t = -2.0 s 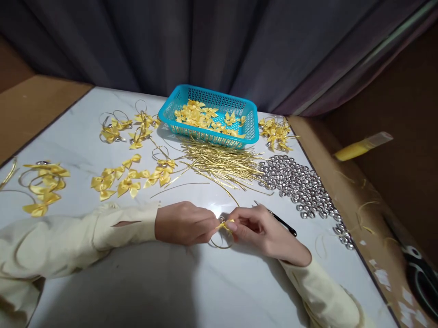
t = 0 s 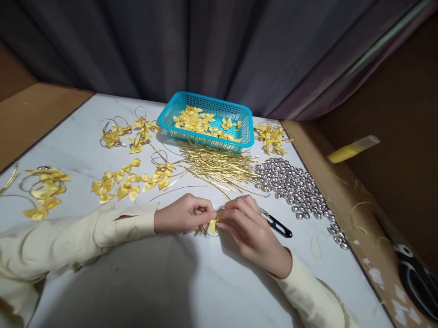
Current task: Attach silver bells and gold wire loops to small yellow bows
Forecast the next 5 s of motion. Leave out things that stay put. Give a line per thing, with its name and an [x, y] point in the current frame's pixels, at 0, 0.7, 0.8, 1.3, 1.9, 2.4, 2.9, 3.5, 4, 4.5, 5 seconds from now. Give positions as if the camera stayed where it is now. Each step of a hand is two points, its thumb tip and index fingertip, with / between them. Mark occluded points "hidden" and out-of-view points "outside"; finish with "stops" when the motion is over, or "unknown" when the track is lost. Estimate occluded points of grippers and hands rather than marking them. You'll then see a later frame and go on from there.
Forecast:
right hand: [223, 222]/[218, 220] [219, 225]/[220, 228] [219, 224]/[221, 229] [229, 213]/[228, 209] [222, 224]/[220, 222] [249, 202]/[250, 206] [241, 219]/[242, 212] [226, 224]/[222, 226] [234, 226]/[220, 224] [227, 225]/[220, 221] [229, 227]/[219, 220]

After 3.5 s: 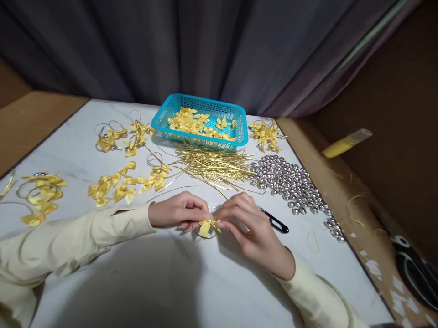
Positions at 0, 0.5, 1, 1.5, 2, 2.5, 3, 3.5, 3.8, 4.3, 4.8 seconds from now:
yellow bow with silver bell and gold loop: [209, 225] [209, 223] [208, 221] [208, 220] [210, 217] [212, 213] [208, 217] [208, 218] [209, 217] [210, 218] [213, 213]
left hand: [215, 217]/[202, 227] [215, 213]/[203, 224] [216, 210]/[203, 220] [217, 212]/[203, 221] [213, 213]/[202, 222] [204, 220]/[202, 226] [213, 213]/[200, 219] [214, 213]/[200, 218] [213, 213]/[201, 219] [213, 214]/[202, 223] [207, 214]/[206, 221]
right hand: [221, 221]/[217, 224] [227, 222]/[214, 221] [221, 222]/[215, 219] [223, 224]/[214, 218] [219, 223]/[214, 219] [214, 233]/[210, 228] [220, 217]/[215, 213] [220, 218]/[211, 216] [218, 218]/[212, 215] [222, 223]/[215, 221] [222, 214]/[218, 222]

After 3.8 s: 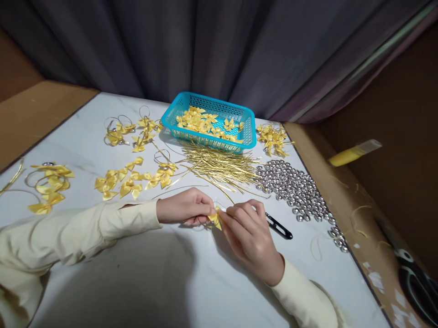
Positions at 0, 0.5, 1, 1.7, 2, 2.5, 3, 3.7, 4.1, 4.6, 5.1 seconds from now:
yellow bow with silver bell and gold loop: [216, 219] [217, 220] [220, 215] [223, 215] [222, 214] [221, 215] [218, 218] [215, 220] [216, 221] [228, 221] [222, 226]
left hand: [220, 214]/[207, 220] [220, 216]/[208, 223] [214, 215]/[212, 222] [215, 219]/[214, 224] [214, 218]/[214, 224] [213, 217]/[213, 224] [221, 213]/[208, 222] [222, 217]/[209, 224] [220, 221]/[209, 225] [217, 223]/[225, 212] [219, 233]/[218, 220]
right hand: [225, 220]/[219, 217] [229, 226]/[221, 222] [229, 217]/[225, 224] [229, 218]/[225, 223] [231, 217]/[226, 222] [228, 218]/[223, 221] [227, 223]/[223, 221] [224, 220]/[218, 220] [222, 221]/[220, 226] [228, 221]/[229, 221] [223, 227]/[225, 229]

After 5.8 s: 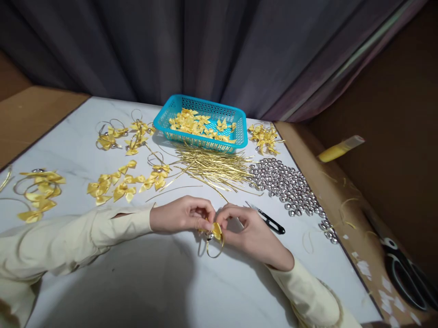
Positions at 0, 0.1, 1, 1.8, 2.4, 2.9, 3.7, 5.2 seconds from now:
yellow bow with silver bell and gold loop: [215, 232] [216, 229] [211, 215] [207, 212] [208, 214] [209, 213] [216, 217] [216, 212]
left hand: [216, 228]/[210, 224] [216, 224]/[211, 222] [214, 207]/[213, 207] [214, 210]/[210, 213] [216, 211]/[212, 215] [216, 211]/[210, 210] [214, 195]/[215, 208] [216, 202]/[213, 208]
right hand: [216, 233]/[217, 232] [218, 230]/[219, 230] [218, 216]/[214, 220] [224, 215]/[223, 211] [220, 217]/[221, 217] [223, 217]/[214, 216] [233, 214]/[224, 206] [231, 220]/[222, 215]

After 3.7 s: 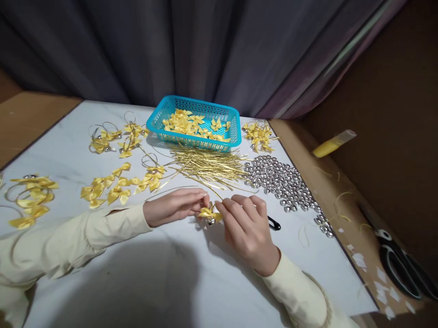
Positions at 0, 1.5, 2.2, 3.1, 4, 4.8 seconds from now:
yellow bow with silver bell and gold loop: [209, 215] [209, 211] [202, 207] [190, 191] [176, 192] [197, 204]
left hand: [207, 194]/[208, 206] [209, 200]/[207, 207] [204, 196]/[196, 203] [199, 170]/[186, 186] [179, 177]/[176, 171] [177, 152]/[162, 159]
right hand: [226, 212]/[217, 204] [224, 218]/[215, 213] [221, 220]/[214, 221] [217, 222]/[215, 226] [220, 218]/[217, 218] [220, 218]/[216, 217]

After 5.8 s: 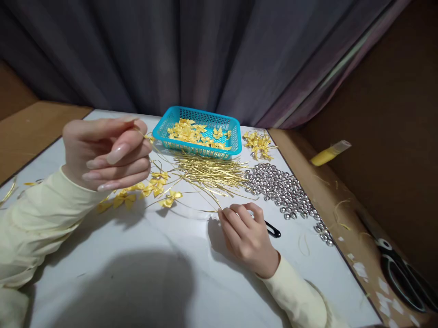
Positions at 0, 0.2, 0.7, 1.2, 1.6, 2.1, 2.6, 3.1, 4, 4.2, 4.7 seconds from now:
yellow bow with silver bell and gold loop: [170, 199] [169, 203] [180, 230] [178, 234] [176, 234] [176, 237] [177, 236] [179, 236] hidden hidden hidden
left hand: [130, 99]/[101, 150] [138, 111]/[74, 170] [211, 215]/[209, 206] [213, 216]/[204, 224] [198, 209]/[199, 219] [216, 212]/[206, 223] [217, 210]/[208, 221] [216, 204]/[208, 216] [212, 210]/[209, 224] [213, 214]/[209, 227] [213, 217]/[211, 230]
right hand: [222, 219]/[218, 218] [224, 218]/[219, 215] [223, 223]/[216, 215] [222, 224]/[215, 217] [223, 224]/[214, 218] [223, 226]/[212, 220] [223, 227]/[213, 223] [224, 225]/[215, 221] [220, 216]/[219, 232] [221, 216]/[215, 233] [218, 216]/[219, 235]

